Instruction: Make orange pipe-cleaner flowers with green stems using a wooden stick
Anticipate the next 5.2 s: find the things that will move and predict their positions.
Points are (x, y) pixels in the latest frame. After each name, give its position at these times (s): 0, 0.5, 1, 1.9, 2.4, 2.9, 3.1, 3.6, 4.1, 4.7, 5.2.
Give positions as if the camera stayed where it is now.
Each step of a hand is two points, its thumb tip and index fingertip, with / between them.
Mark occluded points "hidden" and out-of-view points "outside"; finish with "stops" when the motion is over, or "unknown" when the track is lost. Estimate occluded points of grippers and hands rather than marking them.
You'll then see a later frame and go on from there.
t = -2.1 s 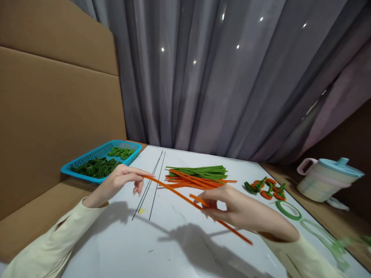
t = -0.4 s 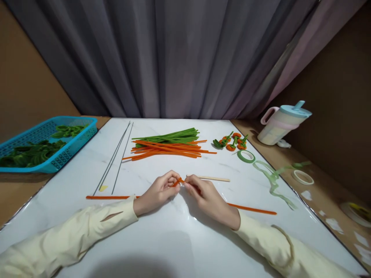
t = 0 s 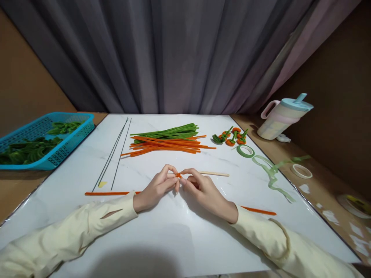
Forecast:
orange pipe cleaner: (237, 206) (230, 204) (222, 203) (198, 198) (199, 199) (204, 202) (199, 199) (198, 198) (198, 198) (200, 201) (180, 183)
left hand: (179, 176)/(177, 176) (180, 176)/(176, 179) (181, 175)/(177, 180) (180, 177)/(177, 185) (180, 176)/(177, 185) (180, 177)/(177, 185) (180, 176)/(177, 185) (179, 177)/(176, 185) (179, 179)/(175, 188) (178, 180)/(176, 188) (178, 182)/(175, 191)
right hand: (182, 179)/(179, 177) (179, 179)/(176, 192) (179, 178)/(176, 190) (178, 179)/(173, 191) (178, 179)/(173, 192) (178, 179)/(171, 188) (178, 179)/(171, 186) (178, 179)/(170, 188) (179, 181)/(175, 195) (179, 180)/(169, 175) (181, 184)/(171, 170)

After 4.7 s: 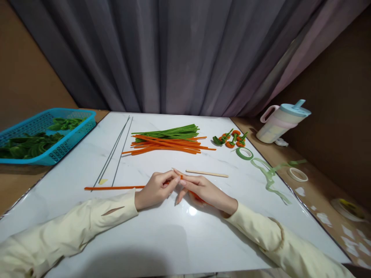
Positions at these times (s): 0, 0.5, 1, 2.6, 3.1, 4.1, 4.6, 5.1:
orange pipe cleaner: (200, 200) (181, 182) (180, 183) (215, 210) (209, 217) (202, 216) (204, 218) (212, 219)
wooden stick: (207, 174) (207, 174) (207, 174) (207, 174) (205, 171) (203, 191) stops
right hand: (180, 179)/(170, 174) (182, 184)/(172, 169) (188, 189)/(174, 170) outside/(104, 267) (195, 171)/(190, 172) (184, 176)/(183, 181) (185, 177)/(183, 185) (188, 179)/(185, 189)

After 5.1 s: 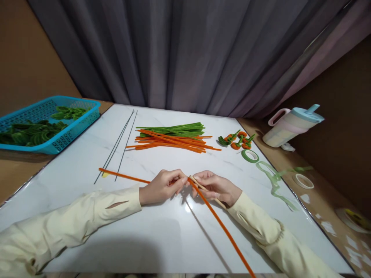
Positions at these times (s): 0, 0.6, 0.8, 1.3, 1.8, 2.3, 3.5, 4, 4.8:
orange pipe cleaner: (219, 221) (218, 223) (215, 223) (218, 226) (221, 229) (213, 233) (212, 231) (209, 225) (211, 228)
wooden stick: (210, 195) (210, 195) (211, 195) (211, 193) (211, 195) (213, 190) (224, 178) (217, 186) (206, 189)
left hand: (186, 179)/(183, 188) (186, 180)/(183, 189) (186, 181)/(183, 189) (187, 184)/(184, 192) (187, 188)/(186, 196) (187, 192)/(183, 199) (186, 184)/(184, 193) (187, 184)/(189, 186) (186, 185)/(183, 181)
right hand: (195, 178)/(191, 188) (193, 180)/(192, 194) (193, 181)/(192, 195) (197, 184)/(191, 194) (196, 188)/(192, 198) (196, 191)/(190, 201) (203, 185)/(204, 196) (192, 186)/(200, 192) (185, 185)/(184, 194)

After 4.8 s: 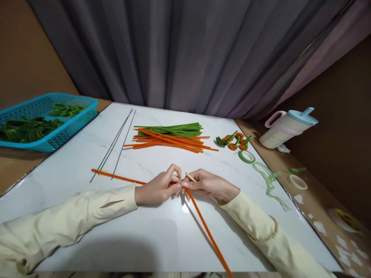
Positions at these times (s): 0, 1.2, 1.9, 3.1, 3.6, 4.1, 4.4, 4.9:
orange pipe cleaner: (206, 226) (206, 227) (227, 223) (221, 227) (214, 223) (212, 222) (211, 221) (207, 221)
wooden stick: (202, 188) (203, 190) (203, 189) (197, 187) stops
left hand: (183, 184)/(179, 180) (183, 182)/(177, 179) (183, 182)/(177, 180) (181, 175)/(174, 175) (182, 174)/(174, 173) (182, 172)/(174, 171) stops
right hand: (182, 184)/(181, 193) (188, 183)/(186, 190) (187, 182)/(183, 190) (183, 181)/(185, 171) (182, 176)/(188, 169) (182, 176)/(183, 173) (183, 177)/(182, 176) (185, 174)/(180, 175)

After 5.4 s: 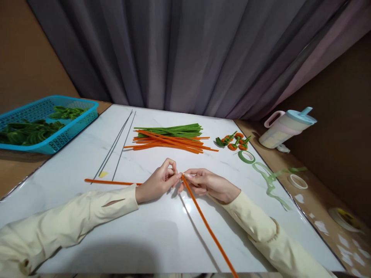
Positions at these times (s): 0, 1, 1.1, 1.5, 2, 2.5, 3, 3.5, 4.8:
left hand: (183, 173)/(174, 173) (184, 177)/(176, 177) (183, 178)/(176, 177) (183, 177)/(175, 176) (181, 177)/(176, 176) (181, 177)/(175, 176) (181, 177)/(175, 177) (182, 177)/(176, 177) (178, 184)/(178, 184)
right hand: (185, 175)/(183, 182) (183, 179)/(182, 185) (183, 178)/(182, 184) (185, 179)/(181, 184) (182, 178)/(182, 183) (181, 179)/(181, 183) (180, 179)/(182, 182) (181, 180)/(184, 183) (181, 184)/(182, 184)

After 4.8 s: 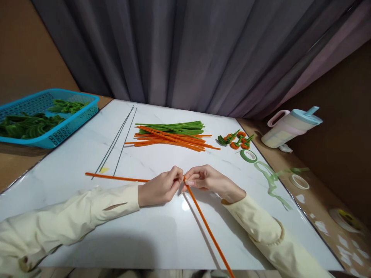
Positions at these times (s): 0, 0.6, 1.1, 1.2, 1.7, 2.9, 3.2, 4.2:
orange pipe cleaner: (207, 225) (211, 224) (216, 225) (219, 226) (226, 225) (220, 227) (217, 227) (214, 228)

